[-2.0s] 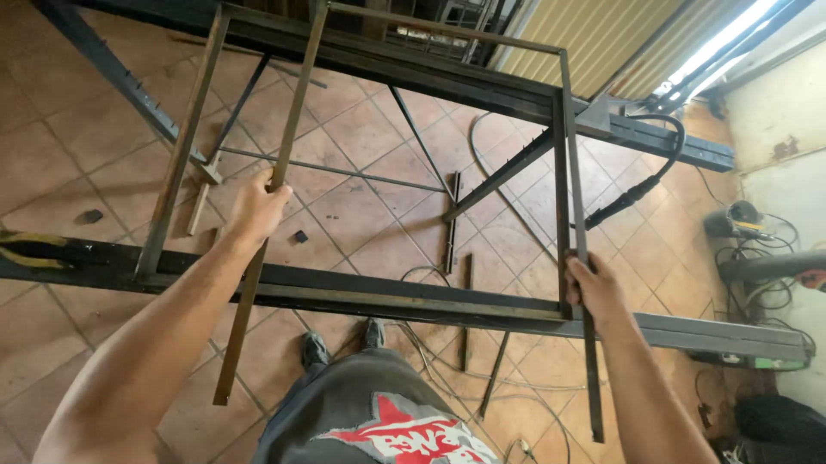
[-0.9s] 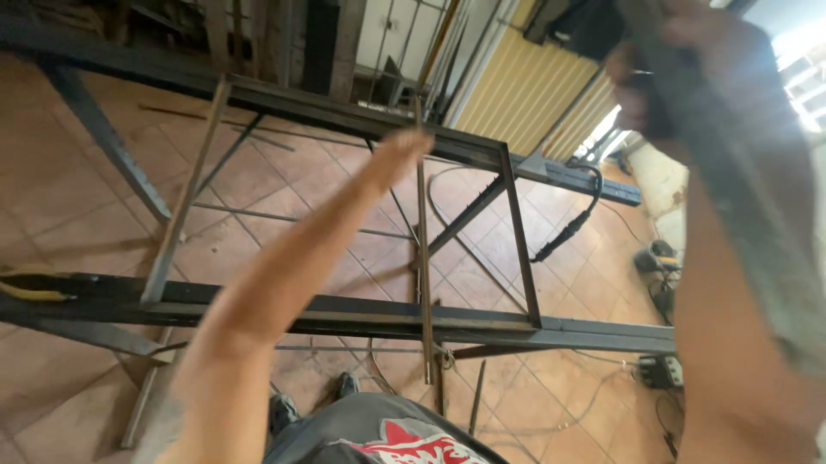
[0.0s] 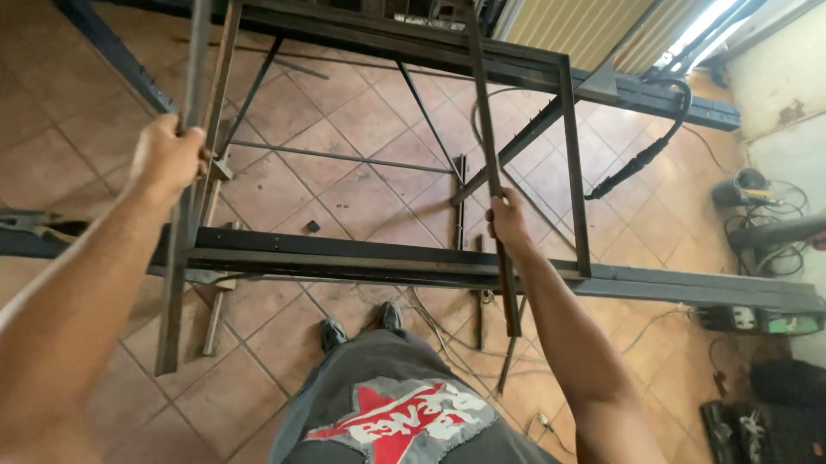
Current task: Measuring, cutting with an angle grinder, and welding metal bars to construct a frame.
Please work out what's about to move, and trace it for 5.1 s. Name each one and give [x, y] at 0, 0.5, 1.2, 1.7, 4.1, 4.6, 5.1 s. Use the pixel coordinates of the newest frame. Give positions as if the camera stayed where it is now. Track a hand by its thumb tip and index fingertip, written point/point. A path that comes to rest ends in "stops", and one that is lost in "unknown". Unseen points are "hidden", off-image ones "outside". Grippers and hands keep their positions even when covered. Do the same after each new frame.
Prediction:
U-shaped three-sided metal frame: [478, 64] [477, 10] [404, 19] [505, 83] [671, 25] [740, 65] [704, 90]
left hand: [199, 133]/[198, 133] [275, 140]/[276, 141] [325, 258]/[321, 235] [293, 232]/[295, 219] unknown
right hand: [494, 199]/[490, 198] [534, 207]/[533, 202] [451, 273]/[448, 256] [521, 243]/[523, 228] [461, 25]/[447, 46] [453, 28]/[442, 30] [453, 26]/[441, 38]

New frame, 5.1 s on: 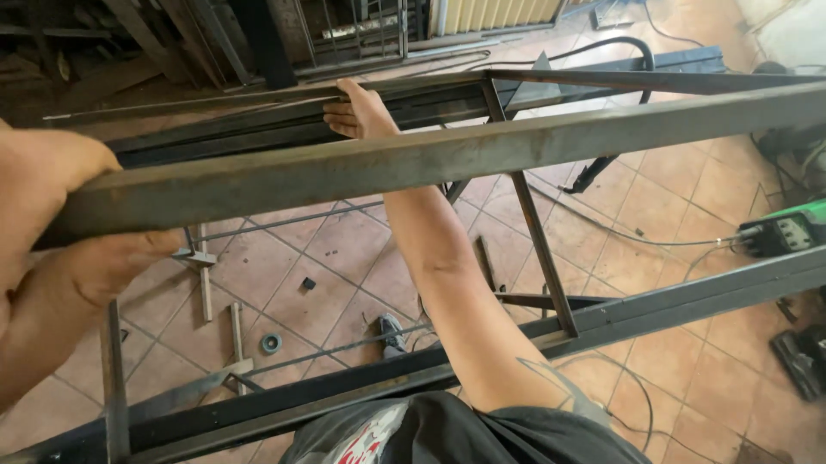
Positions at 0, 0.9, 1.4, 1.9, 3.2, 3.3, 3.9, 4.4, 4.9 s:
U-shaped three-sided metal frame: [645, 81] [501, 294] [513, 210] [519, 202] [543, 251] [536, 251] [465, 280] [449, 273] [463, 257]
left hand: [155, 227]/[120, 171] [302, 407]/[261, 394] [336, 416]/[320, 411] [339, 417]/[328, 404] [338, 398]/[333, 383] [338, 403]/[334, 389] [311, 406]/[285, 385] [305, 407]/[274, 400] [293, 410]/[276, 400]
right hand: [338, 84]/[335, 95] [603, 394]/[597, 372] [528, 218]/[551, 223] [534, 215]/[546, 222] [547, 251]/[553, 246] [543, 254]/[550, 242] [361, 391]/[361, 370] [362, 390]/[363, 369] [350, 403]/[350, 381]

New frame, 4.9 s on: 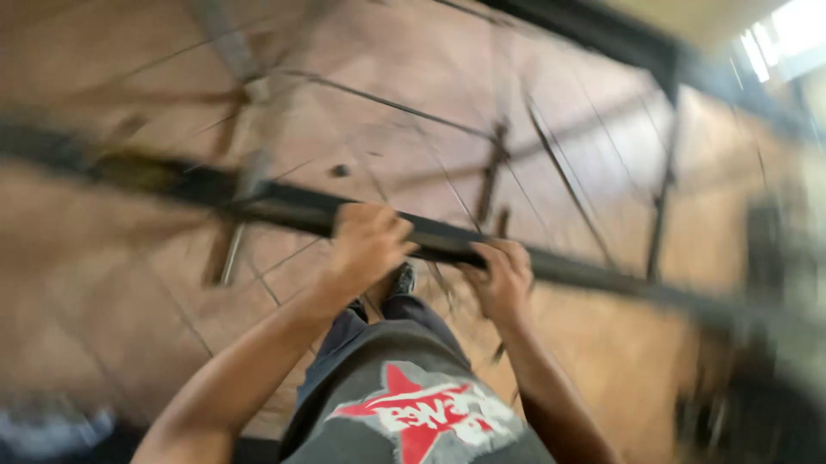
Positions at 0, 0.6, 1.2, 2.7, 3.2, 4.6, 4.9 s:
U-shaped three-sided metal frame: [666, 180] [672, 157] [672, 157] [672, 157] [672, 157] [672, 157] [690, 137]
short angle-iron metal bar: [523, 328] [523, 328] [523, 328] [637, 426] [568, 346] [292, 82] [297, 69]
left hand: [422, 244]/[409, 227] [556, 416]/[556, 411] [555, 419]/[543, 412] outside outside [312, 75]/[294, 57] [305, 61]/[291, 23]
right hand: [461, 265]/[474, 246] [523, 437]/[532, 434] [550, 452]/[550, 451] outside/[640, 459] [614, 457]/[616, 436] [408, 6]/outside outside

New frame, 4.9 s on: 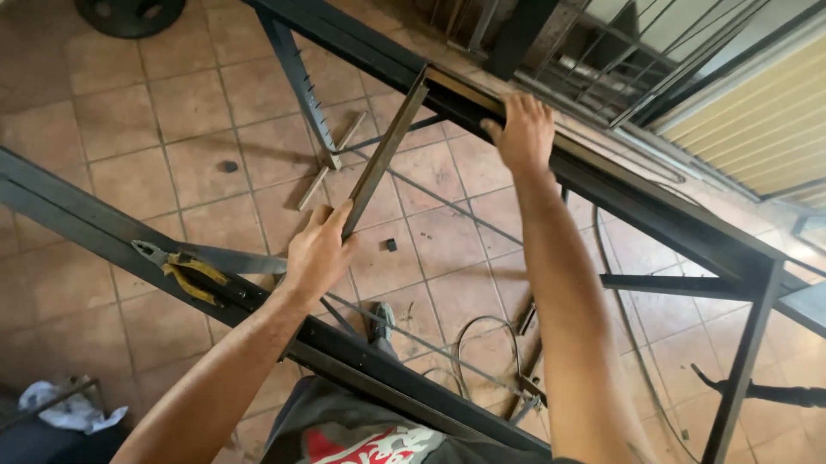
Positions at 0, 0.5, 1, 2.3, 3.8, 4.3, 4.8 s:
U-shaped three-sided metal frame: [746, 361] [750, 353] [744, 362] [744, 379] [701, 406] [695, 424] [693, 429]
short angle-iron metal bar: [355, 213] [357, 202] [355, 199] [359, 198] [354, 240] stops
left hand: [353, 237]/[351, 202] [355, 228]/[350, 195] [351, 225]/[349, 195] [363, 220]/[361, 185] [352, 284]/[319, 280] [354, 282]/[322, 279] [360, 287]/[328, 277]
right hand: [487, 125]/[502, 98] [493, 111]/[503, 99] [493, 110]/[502, 103] [495, 116]/[503, 103] [296, 360]/[315, 360] stops

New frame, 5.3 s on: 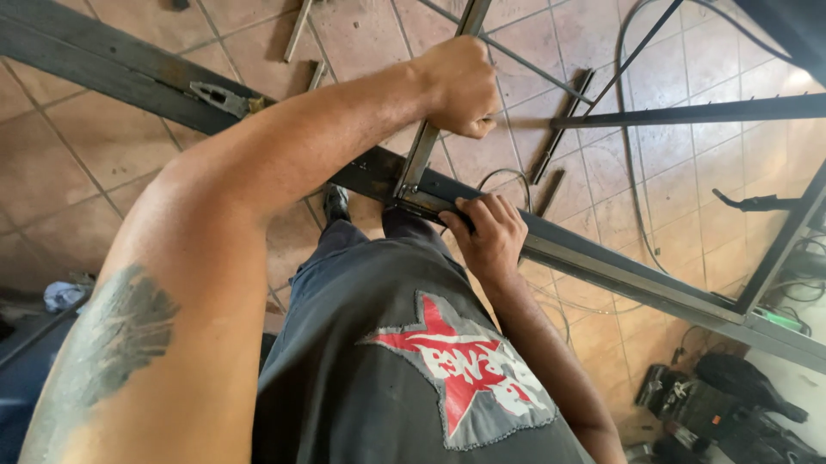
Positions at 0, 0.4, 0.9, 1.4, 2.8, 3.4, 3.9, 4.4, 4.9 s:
U-shaped three-sided metal frame: [790, 229] outside outside [785, 251] [789, 222] [823, 207] outside outside outside
short angle-iron metal bar: [452, 62] [463, 43] [459, 47] [445, 69] [457, 55] [463, 40] [471, 28] outside outside
left hand: [491, 123]/[454, 114] [493, 124]/[463, 114] [478, 136]/[462, 122] [479, 95]/[500, 51] [460, 75]/[466, 14] [459, 87]/[464, 12] [458, 84]/[468, 14] [499, 16]/outside outside
right hand: [442, 208]/[462, 209] [443, 212]/[464, 208] [444, 215]/[463, 208] [443, 208]/[461, 208] [441, 210]/[455, 203] [441, 208]/[457, 203] [452, 207]/[466, 195] outside outside

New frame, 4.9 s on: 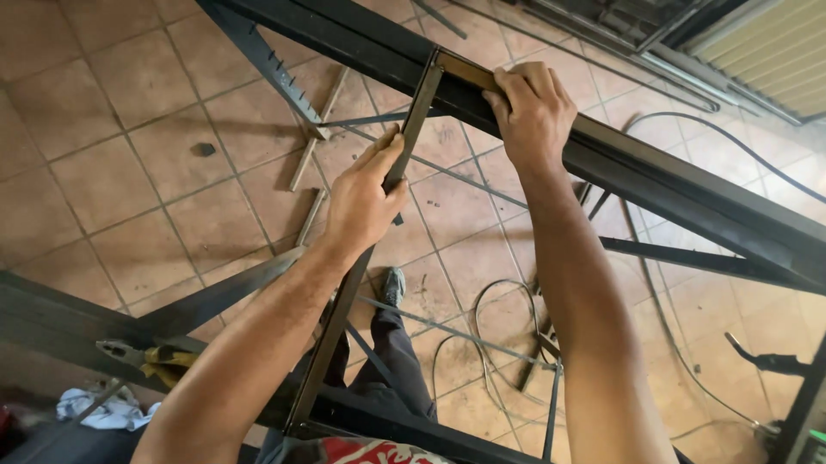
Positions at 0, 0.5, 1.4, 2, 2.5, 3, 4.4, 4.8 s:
U-shaped three-sided metal frame: [803, 406] [794, 397] [781, 306] [795, 338] [788, 348] [788, 348] hidden hidden
short angle-iron metal bar: [372, 229] [370, 229] [371, 211] [373, 216] [372, 220] outside outside outside
left hand: [402, 180]/[400, 134] [396, 181]/[400, 137] [403, 180]/[402, 133] [397, 174]/[399, 132] [419, 159]/[418, 121] outside outside outside
right hand: [483, 88]/[499, 77] [480, 93]/[498, 78] [488, 83]/[498, 69] [486, 82]/[498, 71] [483, 80]/[494, 62] [539, 452]/[557, 436] outside outside

